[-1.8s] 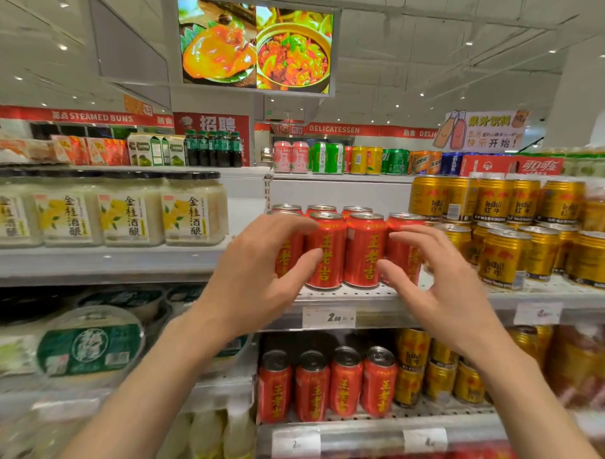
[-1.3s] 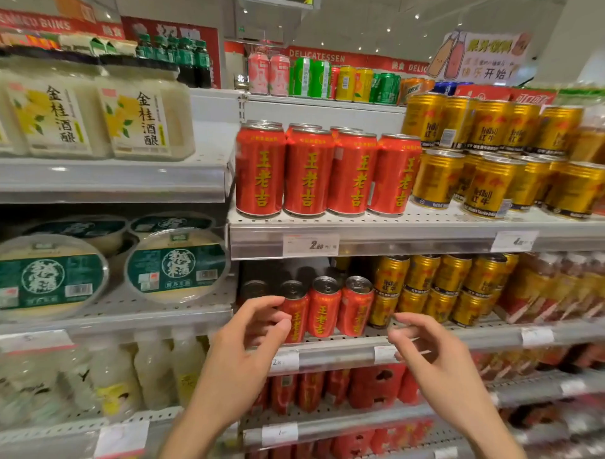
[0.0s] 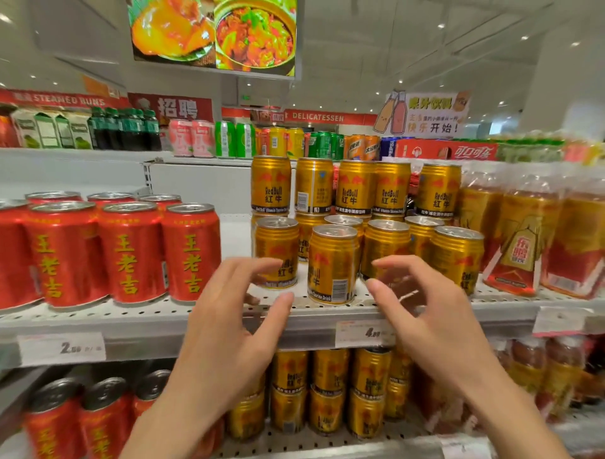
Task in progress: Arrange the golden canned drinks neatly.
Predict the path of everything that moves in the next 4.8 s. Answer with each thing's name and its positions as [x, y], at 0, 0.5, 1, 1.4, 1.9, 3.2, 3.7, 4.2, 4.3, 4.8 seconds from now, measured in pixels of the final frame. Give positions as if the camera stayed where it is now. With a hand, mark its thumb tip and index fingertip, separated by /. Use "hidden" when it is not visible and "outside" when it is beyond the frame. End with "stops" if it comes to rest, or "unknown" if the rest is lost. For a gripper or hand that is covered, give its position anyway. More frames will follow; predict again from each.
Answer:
gold Red Bull can: [276, 251] [284, 249] [268, 259] [269, 260] [269, 264] [272, 262] [274, 259] stops
gold Red Bull can: [333, 264] [333, 263] [333, 264] [327, 200] [269, 195] [276, 193] stops
gold Red Bull can: [346, 232] [346, 232] [346, 232] [346, 232] [346, 232] [320, 259] [320, 256] stops
gold Red Bull can: [386, 248] [386, 248] [386, 248] [386, 248] [386, 248] [386, 248] [386, 248] [386, 248] [385, 255] [369, 257]
left hand: [294, 291]/[286, 261] [305, 255]/[285, 212] [286, 265]/[255, 207] [286, 262]/[243, 205] [278, 245]/[242, 194] [292, 250]/[266, 209] [296, 251]/[269, 209] stops
right hand: [371, 284]/[371, 266] [316, 261]/[339, 225] [322, 265]/[344, 216] [331, 186]/[347, 153] [267, 183]/[282, 145] [316, 248]/[316, 225] [311, 253]/[314, 224] [354, 221]/[357, 193] [361, 245]/[367, 215] [355, 247]/[360, 223]

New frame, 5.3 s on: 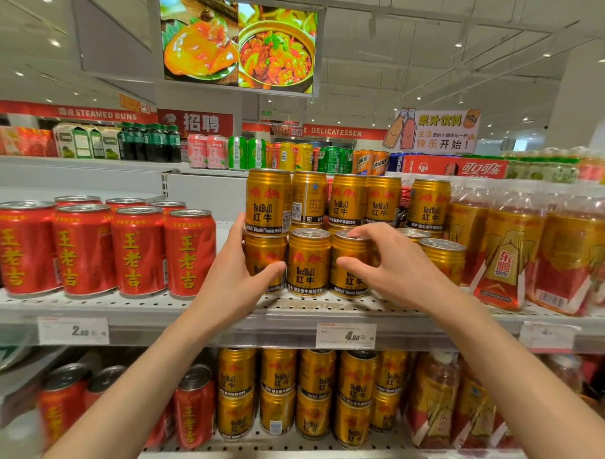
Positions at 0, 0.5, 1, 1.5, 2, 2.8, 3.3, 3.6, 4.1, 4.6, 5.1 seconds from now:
gold Red Bull can: [352, 264] [360, 261] [366, 261] [370, 264] [370, 264] [370, 264] [358, 263] [357, 263] stops
gold Red Bull can: [441, 270] [443, 274] [423, 269] [417, 271] [403, 268] [397, 267] stops
gold Red Bull can: [412, 248] [412, 248] [412, 248] [435, 257] [440, 267] stops
left hand: [287, 261]/[260, 209] [355, 258]/[344, 231] [383, 261]/[374, 228] [445, 265]/[424, 229] [426, 258]/[415, 233] [389, 244]/[379, 218] [293, 264]/[244, 216] [316, 268]/[252, 200] [321, 268]/[245, 201] [325, 270]/[242, 205] [299, 278]/[258, 224]
right hand: [338, 255]/[347, 227] [412, 251]/[420, 223] [402, 255]/[416, 242] [426, 248]/[417, 233] [444, 247]/[446, 244] [415, 247]/[414, 227] [350, 254]/[354, 220] [346, 255]/[347, 226] [345, 252]/[347, 222] [396, 241]/[399, 233] [405, 276]/[419, 239]

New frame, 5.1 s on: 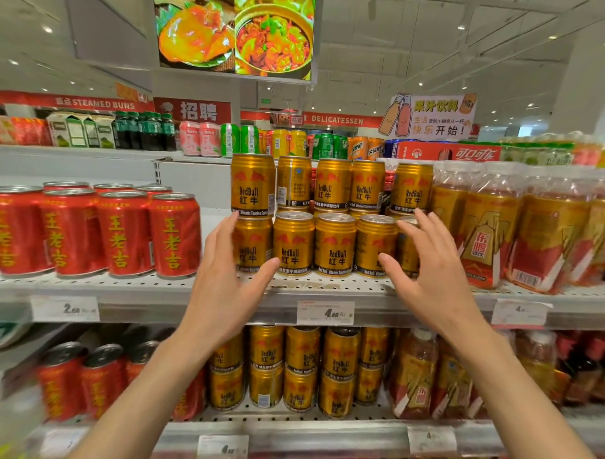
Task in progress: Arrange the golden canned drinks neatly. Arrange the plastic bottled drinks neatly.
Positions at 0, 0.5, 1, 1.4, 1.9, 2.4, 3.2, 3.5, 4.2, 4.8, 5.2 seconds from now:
amber plastic drink bottle: [487, 228] [487, 228] [487, 228] [487, 228] [487, 228] [488, 228] [491, 228] [486, 227] [487, 229] [495, 228] [500, 229]
amber plastic drink bottle: [545, 231] [545, 231] [545, 231] [545, 231] [545, 231] [554, 233] [581, 232] stops
amber plastic drink bottle: hidden hidden hidden [520, 221] [520, 221] [520, 221] [520, 221] [529, 220] [528, 218] [531, 214] [536, 215]
left hand: [277, 258]/[238, 208] [271, 365]/[269, 334] [376, 371]/[371, 353] [498, 358]/[494, 338] [533, 251]/[490, 203] [523, 244]/[485, 188] [527, 226]/[503, 163] [530, 197]/[517, 145] [534, 202]/[514, 152] [538, 208]/[522, 135] [536, 225]/[526, 138]
right hand: [382, 257]/[398, 222] [388, 392]/[390, 369] [475, 393]/[472, 379] [576, 367]/[569, 353] [581, 259]/[594, 227] [550, 253]/[596, 209] [582, 201]/[603, 163] [527, 180]/[514, 156] [497, 188]/[495, 163] [497, 197]/[485, 163] [495, 195]/[488, 163]

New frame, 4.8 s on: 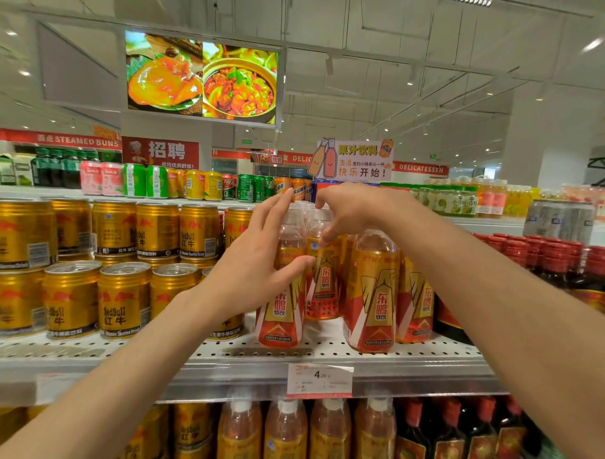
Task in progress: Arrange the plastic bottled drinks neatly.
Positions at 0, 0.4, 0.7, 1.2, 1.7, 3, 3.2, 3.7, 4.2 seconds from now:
amber plastic drink bottle: [372, 283] [372, 283] [372, 283] [369, 281] [336, 276] [326, 279] stops
amber plastic drink bottle: [415, 279] [415, 279] [415, 279] [415, 279] [415, 279] [415, 279] [415, 279] [410, 279] [376, 282]
left hand: [318, 258]/[294, 183] [315, 277]/[287, 185] [313, 277]/[281, 188] [304, 291]/[282, 193] [304, 292]/[284, 196] [297, 290]/[262, 206] [315, 280]/[285, 198] [338, 270]/[318, 210] [337, 270]/[318, 212]
right hand: [317, 244]/[318, 207] [319, 241]/[322, 208] [327, 225]/[334, 201] [358, 250]/[367, 204] [316, 243]/[342, 200] [332, 281]/[349, 236] [389, 274]/[401, 254] [394, 288]/[438, 253] [362, 298]/[401, 254]

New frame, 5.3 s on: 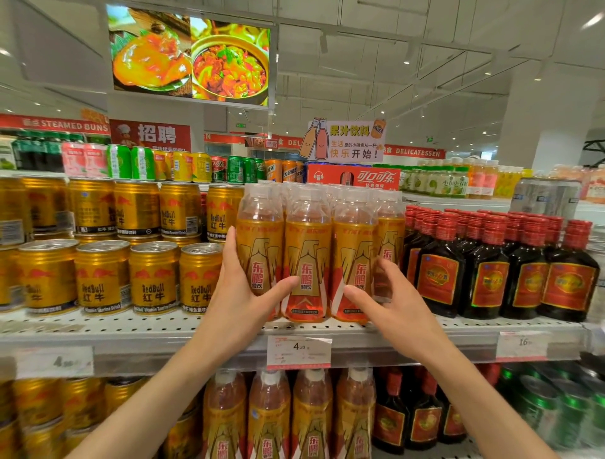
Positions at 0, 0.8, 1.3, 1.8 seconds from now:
left hand: [302, 280]/[235, 217] [306, 276]/[233, 219] [282, 268]/[230, 220] [279, 289]/[257, 228]

